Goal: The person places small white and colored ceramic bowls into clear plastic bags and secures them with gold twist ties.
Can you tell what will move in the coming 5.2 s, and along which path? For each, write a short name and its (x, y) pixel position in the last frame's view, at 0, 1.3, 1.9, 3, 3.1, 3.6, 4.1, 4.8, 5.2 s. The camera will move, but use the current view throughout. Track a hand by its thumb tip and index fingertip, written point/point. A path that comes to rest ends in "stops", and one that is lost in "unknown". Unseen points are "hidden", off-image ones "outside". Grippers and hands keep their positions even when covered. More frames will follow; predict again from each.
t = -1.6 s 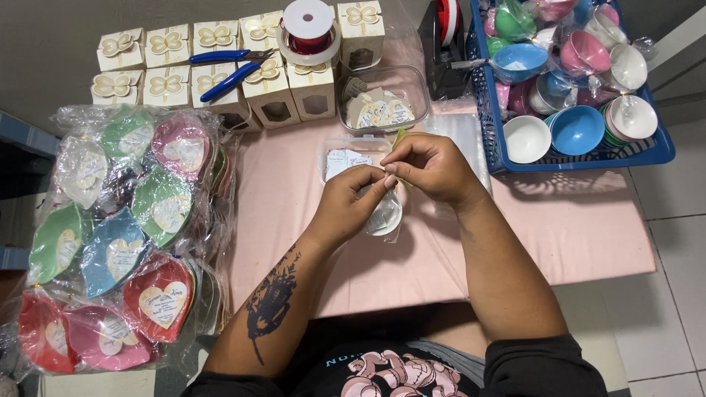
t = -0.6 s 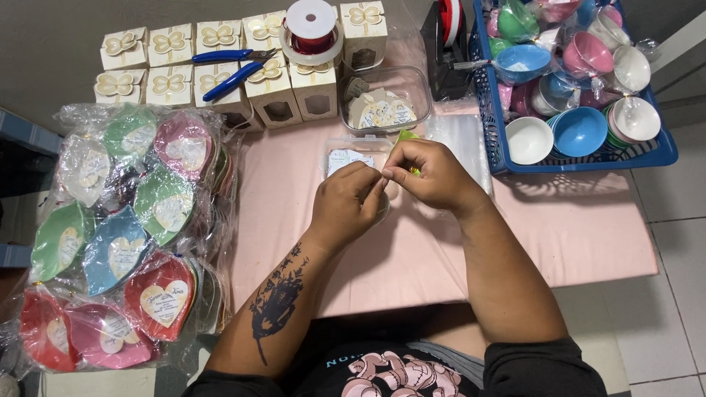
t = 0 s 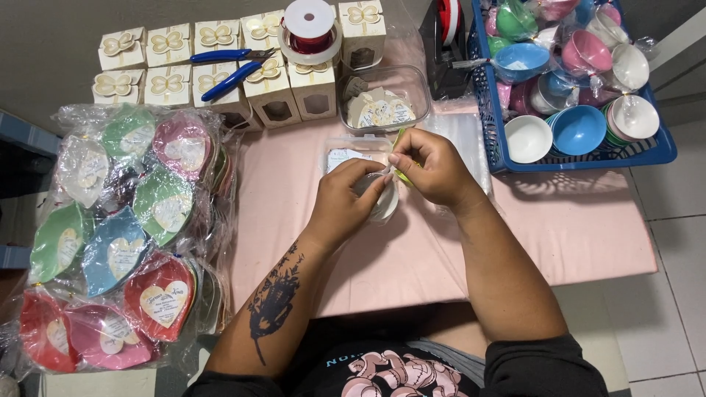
left hand: (386, 179)/(386, 170) (371, 166)/(374, 169) (372, 167)/(374, 172) (378, 169)/(381, 173) (378, 170)/(382, 173) (380, 172)/(384, 173) (379, 173)/(383, 176) (376, 169)/(383, 176) (374, 170)/(376, 167)
right hand: (388, 159)/(394, 165) (415, 160)/(412, 152) (413, 156)/(412, 153) (391, 165)/(394, 171) (388, 166)/(391, 171) (388, 170)/(392, 172) (384, 172)/(385, 160) (383, 171)/(382, 163) (387, 165)/(385, 157)

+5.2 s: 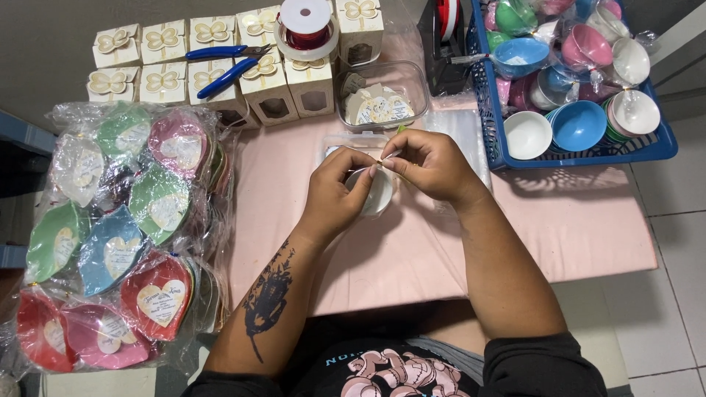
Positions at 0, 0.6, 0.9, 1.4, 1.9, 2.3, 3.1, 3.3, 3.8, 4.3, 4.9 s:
white bowl in clear plastic bag: (378, 194) (375, 180) (374, 178) (373, 191) (370, 196) (372, 201) (368, 195) stops

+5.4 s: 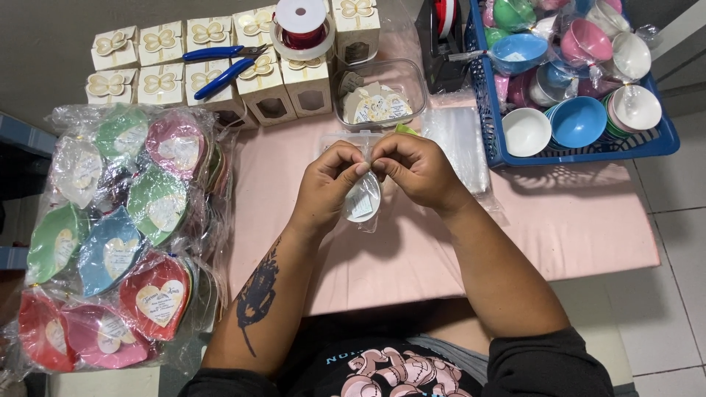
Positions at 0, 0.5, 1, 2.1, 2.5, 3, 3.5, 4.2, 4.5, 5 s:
white bowl in clear plastic bag: (362, 198) (363, 199) (364, 172) (364, 178) (366, 180) (368, 183) (371, 180) (374, 181) (373, 187) (372, 203)
gold twist tie: hidden hidden hidden (368, 159) (369, 157) (375, 158) (378, 160) (379, 162) (381, 164) (383, 168)
left hand: (367, 166)/(364, 166) (367, 166)/(363, 166) (367, 156)/(364, 162) (362, 157)/(360, 162) (369, 158)/(365, 153) (370, 160)/(369, 153) (368, 159)/(370, 167) (373, 158)/(374, 163) (369, 160)/(368, 169) (370, 163)/(382, 168)
right hand: (376, 159)/(373, 161) (375, 160)/(374, 159) (370, 160)/(371, 151) (371, 158)/(378, 158) (373, 156)/(380, 157) (378, 149)/(384, 151) (381, 146)/(387, 150) (379, 144)/(386, 148) (379, 144)/(386, 148) (384, 155)/(389, 153)

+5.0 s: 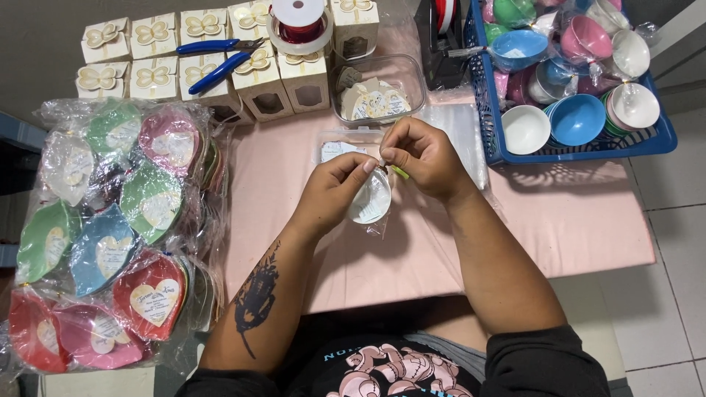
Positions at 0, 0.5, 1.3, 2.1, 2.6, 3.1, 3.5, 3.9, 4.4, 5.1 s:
white bowl in clear plastic bag: (371, 200) (370, 201) (374, 214) (376, 214) (374, 209) (370, 163) (372, 128) (384, 106) (534, 33) (534, 79)
gold twist tie: (382, 164) (383, 167) hidden hidden hidden hidden hidden hidden (558, 51) hidden
left hand: (369, 160)/(380, 165) (374, 167)/(382, 165) (385, 178)/(397, 177) (385, 188)/(388, 187) (380, 180)/(383, 181) (355, 154)/(352, 130) (326, 157)/(330, 131) (331, 151)/(343, 140) (326, 149)/(338, 149) (325, 147)/(337, 147)
right hand: (383, 151)/(387, 149) (384, 154)/(389, 151) (383, 169)/(386, 167) (381, 171)/(384, 167) (377, 170)/(382, 166) (407, 124)/(407, 122) (408, 117)/(410, 115) (423, 108)/(419, 104) (569, 55)/(566, 48) (576, 54)/(574, 51)

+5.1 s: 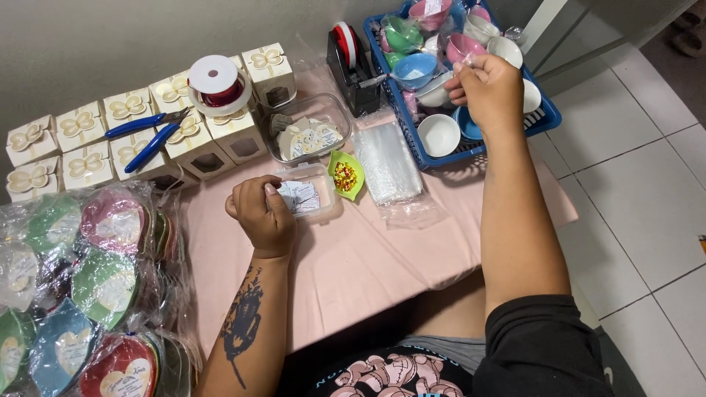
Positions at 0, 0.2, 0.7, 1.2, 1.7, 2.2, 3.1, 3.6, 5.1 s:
clear plastic bag: hidden hidden hidden hidden hidden (389, 166) (387, 167) (392, 173) (357, 183)
left hand: (268, 189)/(280, 186) (268, 189)/(280, 185) (269, 188)/(281, 186) (303, 202)/(306, 195) (391, 208)/(397, 189) (385, 203)/(384, 204) (387, 201)/(389, 200) (393, 206)/(405, 208) (378, 196)/(380, 198)
right hand: (459, 65)/(458, 62) (446, 69)/(443, 69) (458, 98)/(469, 57) (412, 221)/(416, 224) (421, 216)/(419, 202) (404, 197)/(404, 190) (407, 199)/(408, 200) (431, 206)/(428, 208) (459, 143)/(456, 142)

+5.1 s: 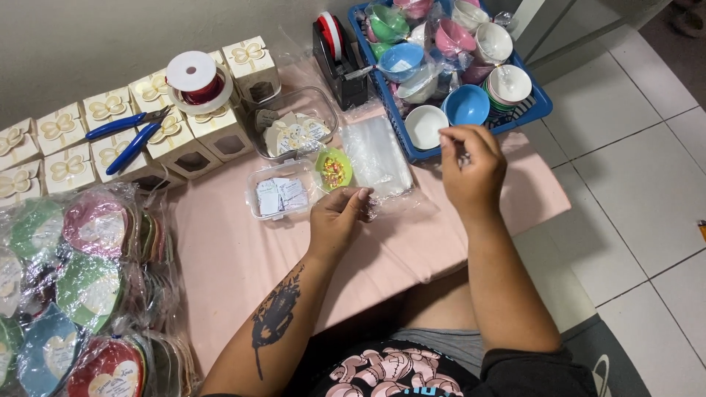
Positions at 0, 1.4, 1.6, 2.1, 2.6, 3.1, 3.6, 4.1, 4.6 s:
small white ceramic bowl: (426, 127) (393, 174) (387, 177) (386, 175) (365, 186) (362, 187) (368, 187) (348, 186) (278, 186)
clear plastic bag: (344, 179) (314, 177) (307, 183) (305, 185) (321, 180) (329, 182) (331, 187) (298, 190) (292, 190)
left hand: (366, 191)/(368, 192) (337, 182)/(345, 181) (332, 182)/(347, 182) (338, 183)/(350, 184) (355, 186)/(351, 166) (370, 197)/(362, 180) (381, 202)/(368, 185) (318, 208)/(305, 159) (263, 188)/(252, 170)
right hand: (445, 135)/(442, 134) (424, 164)/(424, 170) (420, 167)/(421, 175) (414, 168)/(415, 177) (390, 171)/(391, 176) (386, 169)/(379, 168) (387, 167)/(383, 166) (363, 154)/(360, 153) (296, 155)/(297, 154)

